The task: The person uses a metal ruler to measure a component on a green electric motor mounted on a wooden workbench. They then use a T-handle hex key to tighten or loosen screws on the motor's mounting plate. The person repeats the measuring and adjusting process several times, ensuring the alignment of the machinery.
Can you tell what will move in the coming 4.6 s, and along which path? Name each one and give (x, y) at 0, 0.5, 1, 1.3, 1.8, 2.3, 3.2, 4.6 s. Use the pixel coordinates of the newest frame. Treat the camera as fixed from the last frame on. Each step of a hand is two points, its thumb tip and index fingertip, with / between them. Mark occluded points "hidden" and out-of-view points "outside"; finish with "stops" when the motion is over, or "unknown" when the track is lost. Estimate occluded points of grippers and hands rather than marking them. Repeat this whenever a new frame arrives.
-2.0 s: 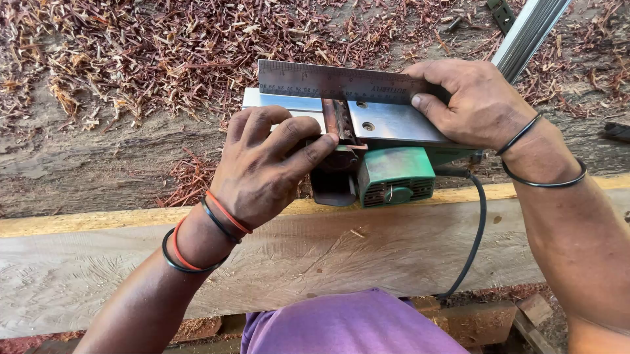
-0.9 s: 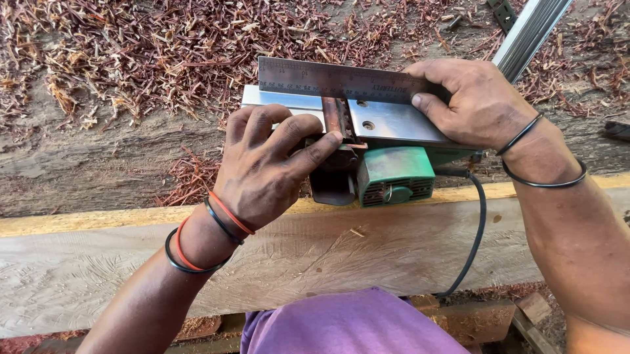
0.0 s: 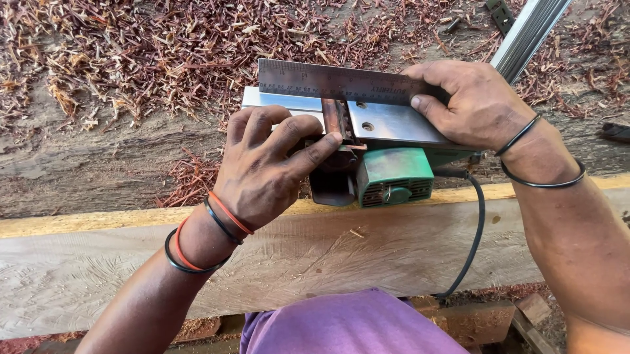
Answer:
metal try square ruler: (378, 87) (378, 86) (382, 84) (385, 100) (384, 105) stops
right hand: (416, 103)/(402, 77) (415, 103)/(403, 76) (421, 101)/(405, 75) (430, 117)/(416, 88) (427, 124)/(416, 92) (428, 124)/(412, 93) stops

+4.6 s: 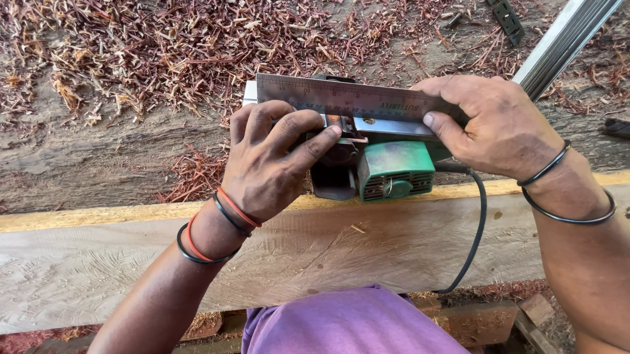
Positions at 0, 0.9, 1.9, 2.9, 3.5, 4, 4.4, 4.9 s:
metal try square ruler: (386, 102) (383, 103) (386, 99) outside stops
T-handle wrench: hidden hidden hidden (494, 114) (491, 120) outside outside outside
left hand: (315, 161)/(337, 131) (313, 156)/(336, 130) (318, 163)/(333, 133) (312, 172)/(345, 138) (315, 175)/(338, 147) stops
right hand: (430, 119)/(412, 91) (429, 118)/(412, 90) (428, 122)/(407, 90) (560, 32)/(575, 13) (478, 145)/(488, 130) (442, 81)/(435, 67) (392, 82)/(377, 72) (377, 83)/(371, 71)

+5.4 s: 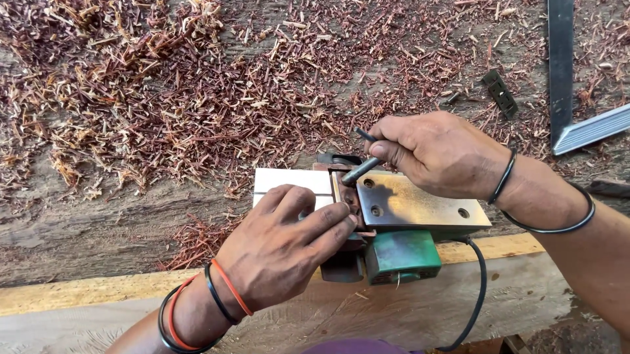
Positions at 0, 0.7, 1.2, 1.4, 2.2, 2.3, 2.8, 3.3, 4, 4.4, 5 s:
T-handle wrench: (371, 162) (370, 164) (368, 164) (369, 164) (378, 190) (369, 200) (363, 205) (360, 205) (363, 202) stops
left hand: (322, 251)/(348, 222) (323, 253)/(349, 220) (323, 254)/(350, 218) (323, 253)/(350, 218) (320, 247)/(336, 227) (320, 246)/(335, 225) (321, 247)/(337, 225) (319, 246)/(332, 225) (317, 242)/(332, 223) (317, 240)/(332, 221) (317, 238)/(336, 217)
right hand: (375, 151)/(378, 144) (369, 141)/(386, 147) (366, 138)/(383, 145) (369, 138)/(388, 145) (407, 179)/(397, 169) (407, 195)/(390, 181) (414, 196)/(383, 191) (388, 199)/(375, 185) (381, 181)/(377, 177) (374, 179)/(373, 177) (372, 172)/(382, 176)

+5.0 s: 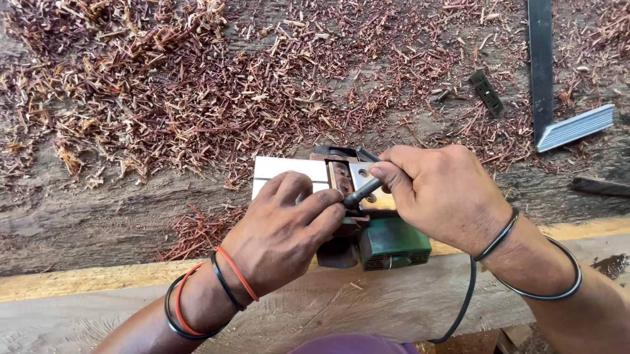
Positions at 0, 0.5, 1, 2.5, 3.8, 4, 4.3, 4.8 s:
metal try square ruler: (541, 69) (541, 69) (541, 69) (526, 71) (399, 163) stops
T-handle wrench: (372, 185) (374, 186) (416, 129) (436, 116) stops
right hand: (374, 167)/(383, 171) (385, 177)/(373, 172) (422, 120)/(417, 128) (527, 102)/(534, 69) (412, 160)/(412, 143) stops

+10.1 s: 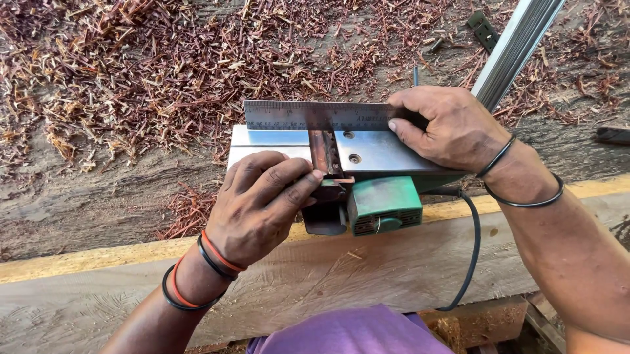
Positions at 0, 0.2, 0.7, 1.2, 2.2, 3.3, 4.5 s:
metal try square ruler: (356, 116) (357, 116) (356, 115) (355, 116) (355, 114) (356, 114) (363, 136)
right hand: (394, 126)/(392, 105) (394, 126)/(390, 106) (394, 127)/(391, 105) (393, 125)/(390, 105) (393, 123)/(389, 106) (393, 126)/(390, 107) (403, 146)/(401, 129)

